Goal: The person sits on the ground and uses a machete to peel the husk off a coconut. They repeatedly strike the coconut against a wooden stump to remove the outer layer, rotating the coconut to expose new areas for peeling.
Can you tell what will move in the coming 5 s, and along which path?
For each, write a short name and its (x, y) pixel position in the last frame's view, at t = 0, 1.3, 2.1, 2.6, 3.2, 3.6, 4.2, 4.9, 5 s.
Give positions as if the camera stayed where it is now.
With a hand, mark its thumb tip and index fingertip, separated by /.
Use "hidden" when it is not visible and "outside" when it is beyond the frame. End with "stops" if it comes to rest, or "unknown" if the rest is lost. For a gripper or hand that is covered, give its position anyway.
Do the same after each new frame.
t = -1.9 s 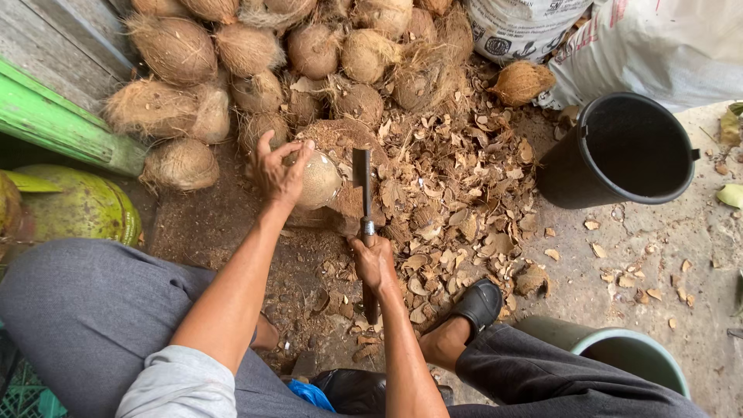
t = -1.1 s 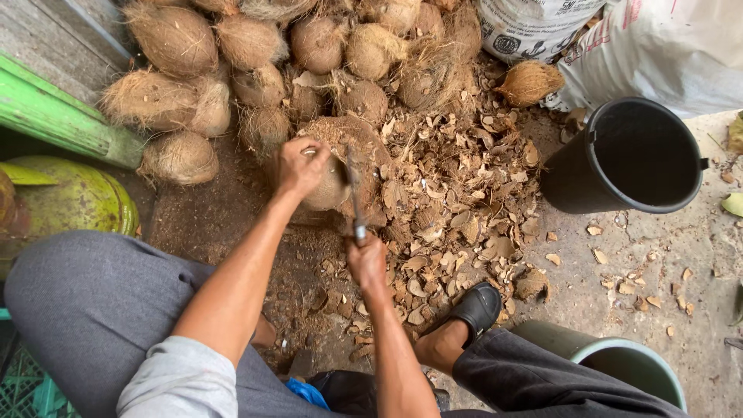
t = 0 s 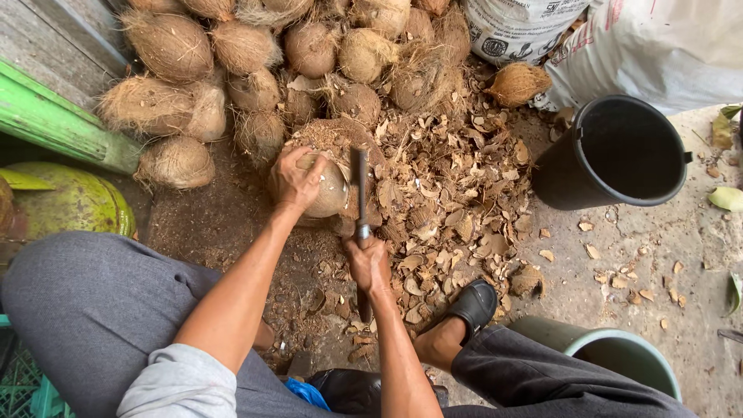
machete with wooden handle: (362, 230) (369, 223) (362, 230) (359, 232) (362, 231) (362, 231) (387, 226) (369, 222) (363, 227)
smooth coconut with white chips: (319, 187) (311, 190) (317, 195) (320, 196) (323, 191) (311, 196) (299, 185) (325, 184) (325, 188)
large curved coconut shell piece: hidden hidden hidden hidden hidden hidden (373, 172) (434, 172) (434, 172)
left hand: (318, 160)/(309, 155) (330, 171)/(310, 162) (323, 164)/(316, 159) (322, 164)/(317, 164) (331, 160)/(322, 159) (320, 174)/(294, 168) (295, 179)/(293, 155) (314, 154)/(322, 175) (320, 149)/(322, 171)
right hand: (349, 242)/(358, 258) (350, 236)/(355, 250) (344, 238)/(354, 257) (344, 243)/(344, 255) (345, 244)/(345, 258) (347, 241)/(350, 255) (374, 235)/(373, 240) (361, 230)/(362, 248) (359, 238)/(357, 251)

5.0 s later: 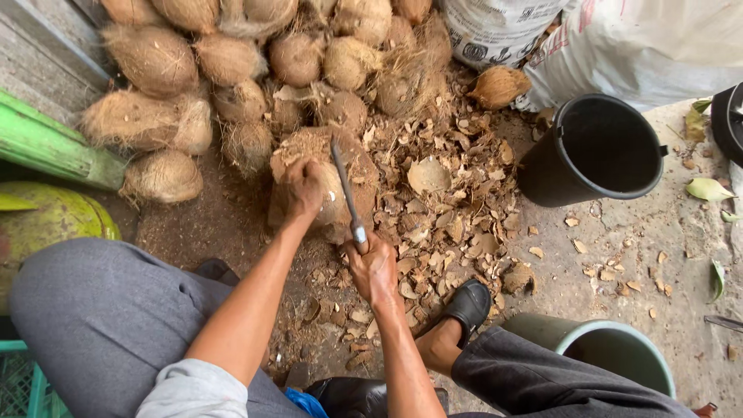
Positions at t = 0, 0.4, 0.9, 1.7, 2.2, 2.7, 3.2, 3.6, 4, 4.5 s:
machete with wooden handle: (358, 230) (374, 228) (364, 235) (371, 231) (359, 236) (371, 226) (365, 232) (366, 226) (363, 229) (368, 240)
left hand: (311, 155)/(314, 176) (311, 163)/(318, 177) (302, 161)/(309, 173) (297, 159)/(300, 162) (293, 164)/(303, 183) (311, 158)/(316, 180) (319, 159)/(325, 169) (320, 161)/(324, 163) (322, 164)/(324, 167) (312, 167)/(316, 176)
right hand: (354, 241)/(352, 254) (360, 237)/(365, 255) (351, 235)/(351, 252) (352, 242)/(350, 254) (347, 244)/(345, 252) (361, 234)/(365, 252) (358, 232)/(359, 252) (363, 232)/(362, 242) (361, 232)/(360, 247) (361, 247)/(360, 255)

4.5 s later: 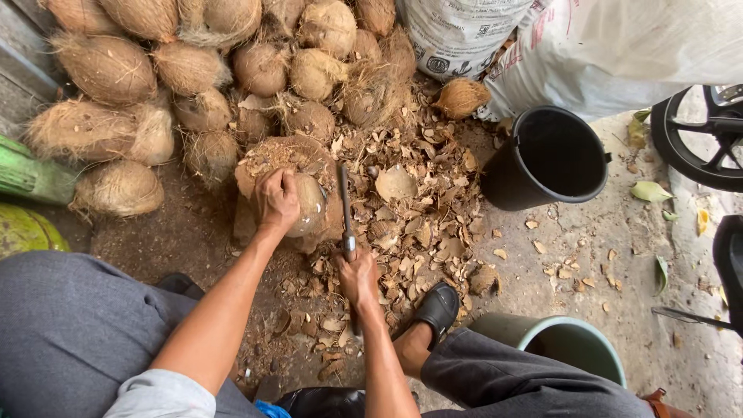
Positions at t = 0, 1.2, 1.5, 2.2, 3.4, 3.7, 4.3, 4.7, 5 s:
machete with wooden handle: (348, 242) (354, 233) (340, 238) (347, 236) (358, 242) (355, 243) (355, 239) (371, 246) (381, 262)
smooth coconut with white chips: (297, 204) (288, 207) (289, 206) (296, 184) outside (10, 401) (29, 391) (29, 391) hidden
hairy brown coconut: (121, 189) (121, 189) (121, 189) (121, 189) (121, 189) (121, 189) (121, 189) (176, 166) (184, 169)
left hand: (291, 168)/(296, 178) (278, 182)/(283, 171) (279, 185)/(275, 173) (279, 163)/(270, 157) outside outside (100, 240)/(94, 231) (202, 191)/(167, 156) (212, 197)/(176, 148)
right hand: (342, 249)/(340, 257) (337, 245)/(340, 257) (327, 254)/(329, 266) (329, 251)/(331, 258) (340, 255)/(341, 266) (335, 256)/(337, 266) (336, 249)/(339, 261) (354, 256)/(354, 267) (365, 273)/(363, 280)

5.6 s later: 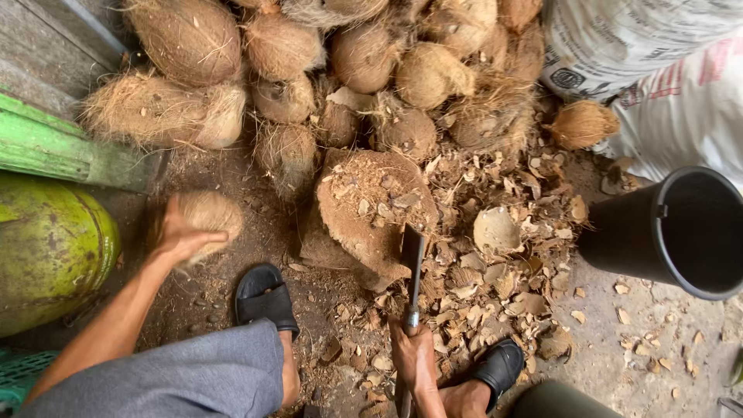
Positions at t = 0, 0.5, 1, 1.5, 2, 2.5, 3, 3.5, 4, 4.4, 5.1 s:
machete with wooden handle: (412, 316) (401, 267) (424, 272) (560, 326) (515, 341) (470, 332) (477, 338) (463, 321) (492, 327) (466, 311) (477, 318)
hairy brown coconut: (203, 225) (162, 234) (100, 223) (400, 257) (387, 248) (395, 274) (387, 267) (393, 272) (411, 275) (422, 261) (406, 274)
large curved coconut shell piece: (497, 230) (497, 230) (497, 230) (572, 333) (633, 379) stops
left hand: (228, 234)/(178, 194) (167, 250)/(177, 240) (63, 231)/(87, 153) (453, 274)/(356, 187) (389, 220)/(347, 199) (407, 260)/(384, 216) (393, 246)/(371, 214) (411, 264)/(393, 223) (428, 252)/(403, 215) (418, 260)/(387, 206) (428, 286)/(395, 207)
right hand: (396, 322)/(396, 341) (384, 279)/(382, 292) (409, 290)/(407, 288) (529, 320)/(534, 333) (503, 351)/(494, 351) (454, 339)/(455, 357) (454, 342)/(453, 364) (446, 342)/(441, 341) (465, 335)/(474, 358) (445, 329)/(443, 345) (456, 328)/(461, 351)

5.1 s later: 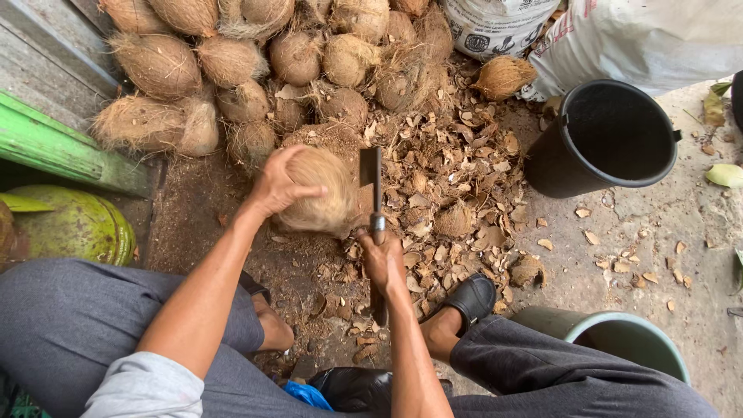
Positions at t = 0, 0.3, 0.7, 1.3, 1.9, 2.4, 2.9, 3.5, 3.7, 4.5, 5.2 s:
machete with wooden handle: (377, 223) (394, 215) (437, 206) (350, 238) (359, 232) (387, 216) (365, 222) (358, 227) (358, 231) (365, 242) (369, 235)
left hand: (326, 193)/(306, 147) (323, 159)/(308, 159) (321, 160)/(305, 161) (326, 163)/(300, 157) (313, 160)/(294, 153) (306, 156)/(304, 157) (319, 155)/(314, 158) (314, 162)/(306, 165) (305, 163)/(286, 179) (310, 161)/(296, 171) (303, 164)/(290, 163)
right hand: (362, 232)/(368, 249) (369, 221)/(372, 240) (393, 215)/(387, 234) (352, 229)/(346, 235) (341, 242)/(338, 250) (369, 220)/(368, 225) (362, 215)/(361, 233) (344, 243)/(344, 256) (343, 242)/(348, 257) (351, 247)/(356, 258) (347, 235)/(353, 256)

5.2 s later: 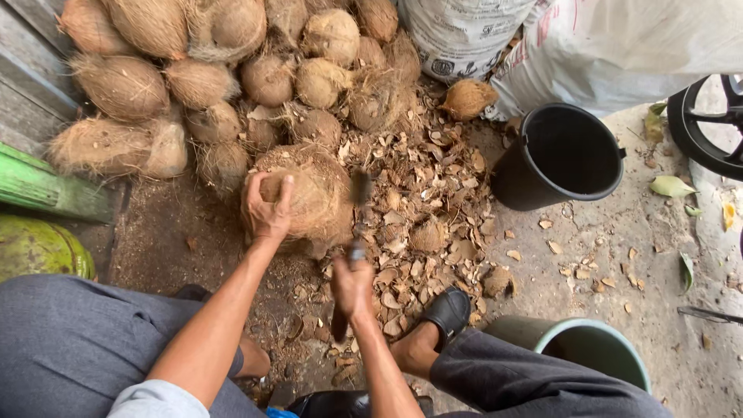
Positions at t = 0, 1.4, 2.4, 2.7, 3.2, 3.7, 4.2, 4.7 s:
machete with wooden handle: (355, 252) (339, 253) (406, 236) (380, 230) (382, 233) (355, 243) stops
hairy brown coconut: (294, 202) (288, 205) (301, 206) (300, 208) (302, 209) (311, 209) (308, 208) (318, 205)
left hand: (287, 184)/(273, 182) (292, 194)/(269, 170) (287, 185)/(274, 199) (286, 185)/(276, 201) (285, 181)/(270, 184) (336, 212)/(298, 170) (324, 222)/(302, 184) (332, 217)/(316, 179)
right hand: (334, 252)/(340, 273) (336, 263)/(333, 272) (370, 236)/(369, 255) (354, 239)/(357, 258) (358, 242)/(360, 255) (351, 252)/(363, 210) (327, 240)/(330, 227) (320, 257)/(331, 258)

